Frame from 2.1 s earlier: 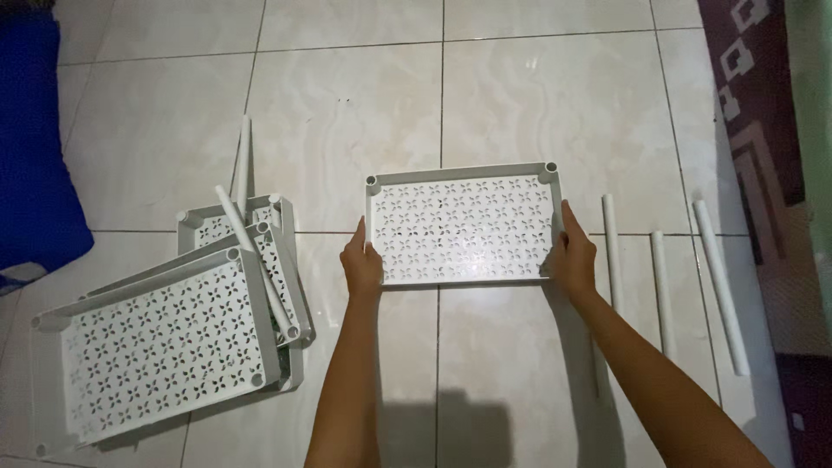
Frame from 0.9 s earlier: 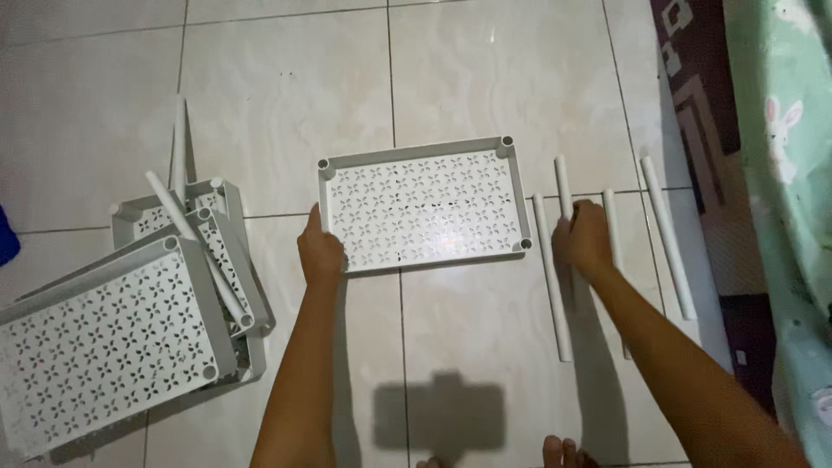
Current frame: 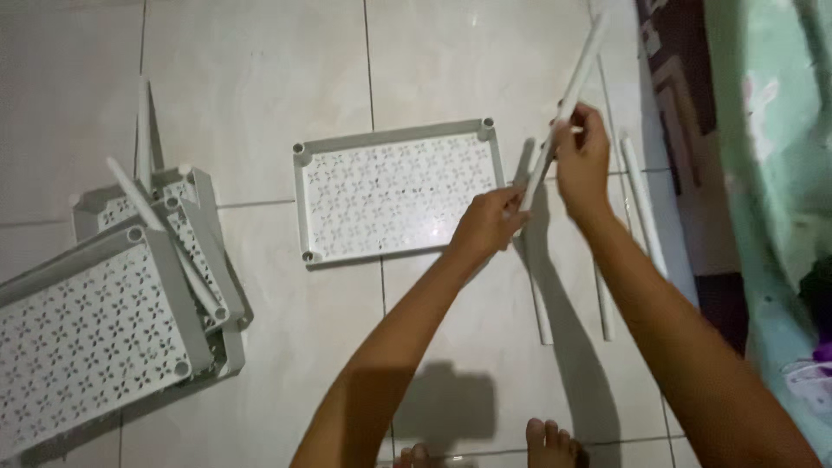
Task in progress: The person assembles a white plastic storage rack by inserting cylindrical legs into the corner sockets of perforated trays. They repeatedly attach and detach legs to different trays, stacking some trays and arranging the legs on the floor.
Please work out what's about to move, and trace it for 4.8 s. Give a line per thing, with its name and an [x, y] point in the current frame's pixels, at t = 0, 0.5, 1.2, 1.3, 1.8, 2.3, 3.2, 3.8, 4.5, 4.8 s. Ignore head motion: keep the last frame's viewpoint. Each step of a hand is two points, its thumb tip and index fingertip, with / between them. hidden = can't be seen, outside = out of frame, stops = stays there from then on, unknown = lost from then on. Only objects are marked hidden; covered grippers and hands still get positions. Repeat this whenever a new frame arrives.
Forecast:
white perforated plastic tray: [399, 192] [404, 206] [404, 201] [403, 201] [400, 193] [399, 197] [402, 197] [404, 193] [410, 150] [404, 144]
white cylindrical plastic leg: [563, 117] [544, 138] [599, 161] [600, 163] [579, 184] [560, 193] [555, 201] [550, 201] [453, 232] [373, 216]
left hand: [525, 219]/[517, 209] [522, 206]/[524, 191] [507, 235]/[505, 214] [506, 237]/[505, 216] [510, 241]/[509, 221] [507, 245]/[509, 229] [515, 241]/[511, 226] [511, 242]/[512, 224] [452, 259]/[459, 238] [404, 252]/[394, 235]
right hand: [561, 125]/[563, 111] [520, 193]/[525, 184] [542, 195]/[545, 189] [540, 199]/[542, 194] [524, 222]/[527, 212] [522, 229]/[523, 218] [526, 232]/[519, 225] [519, 231]/[520, 225] [481, 243]/[471, 230] [481, 224]/[469, 214]

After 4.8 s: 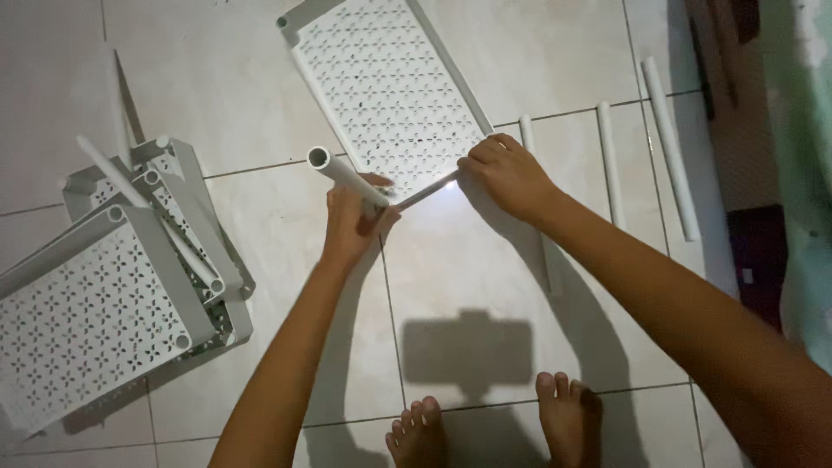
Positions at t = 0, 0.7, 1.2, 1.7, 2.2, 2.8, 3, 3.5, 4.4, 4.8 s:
white perforated plastic tray: [386, 91] [404, 107] [402, 95] [402, 93] [408, 94] [401, 96] [402, 98] [406, 104] [404, 85] [404, 80]
white cylindrical plastic leg: [351, 182] [308, 152] stops
white cylindrical plastic leg: [541, 208] [541, 208] [541, 208] [529, 181] [473, 65] [494, 79] [496, 83] [495, 113] [495, 108] [490, 116]
left hand: [397, 214]/[384, 197] [430, 204]/[435, 201] [426, 198]/[430, 199] [427, 198]/[432, 196] [483, 155]/[480, 141] [465, 158]/[476, 141] [465, 161]/[475, 139] [473, 173]/[476, 157] [477, 163]/[477, 146] [474, 168]/[474, 149]
right hand: [479, 176]/[465, 166] [450, 199]/[454, 194] [501, 175]/[495, 153] [517, 146]/[528, 114] [470, 69]/[481, 26] [473, 134]/[473, 128] [477, 136]/[473, 127] [478, 158]/[475, 148] stops

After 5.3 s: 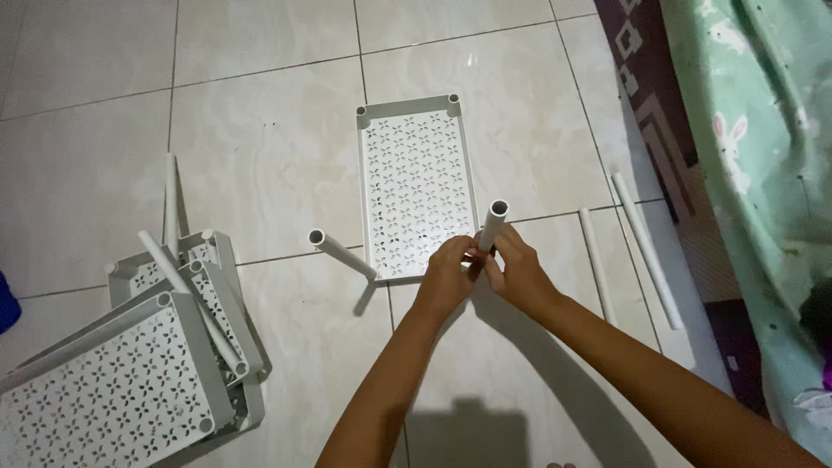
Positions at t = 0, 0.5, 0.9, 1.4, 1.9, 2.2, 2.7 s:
white perforated plastic tray: [416, 190] [416, 190] [413, 187] [409, 179] [414, 175] [432, 185] [421, 197]
white cylindrical plastic leg: [490, 230] [493, 234] [495, 233] [472, 234] [478, 249] [475, 262] [350, 272]
left hand: [479, 263]/[476, 248] [476, 266]/[475, 251] [472, 261]/[474, 253] [486, 246]/[484, 234] [483, 260]/[489, 248] [468, 271]/[488, 260] [356, 290]/[373, 274]
right hand: [478, 255]/[478, 244] [482, 254]/[479, 242] [482, 256]/[478, 246] [472, 249]/[462, 242] [468, 274]/[468, 259] [476, 260]/[466, 237] [502, 210]/[494, 193]

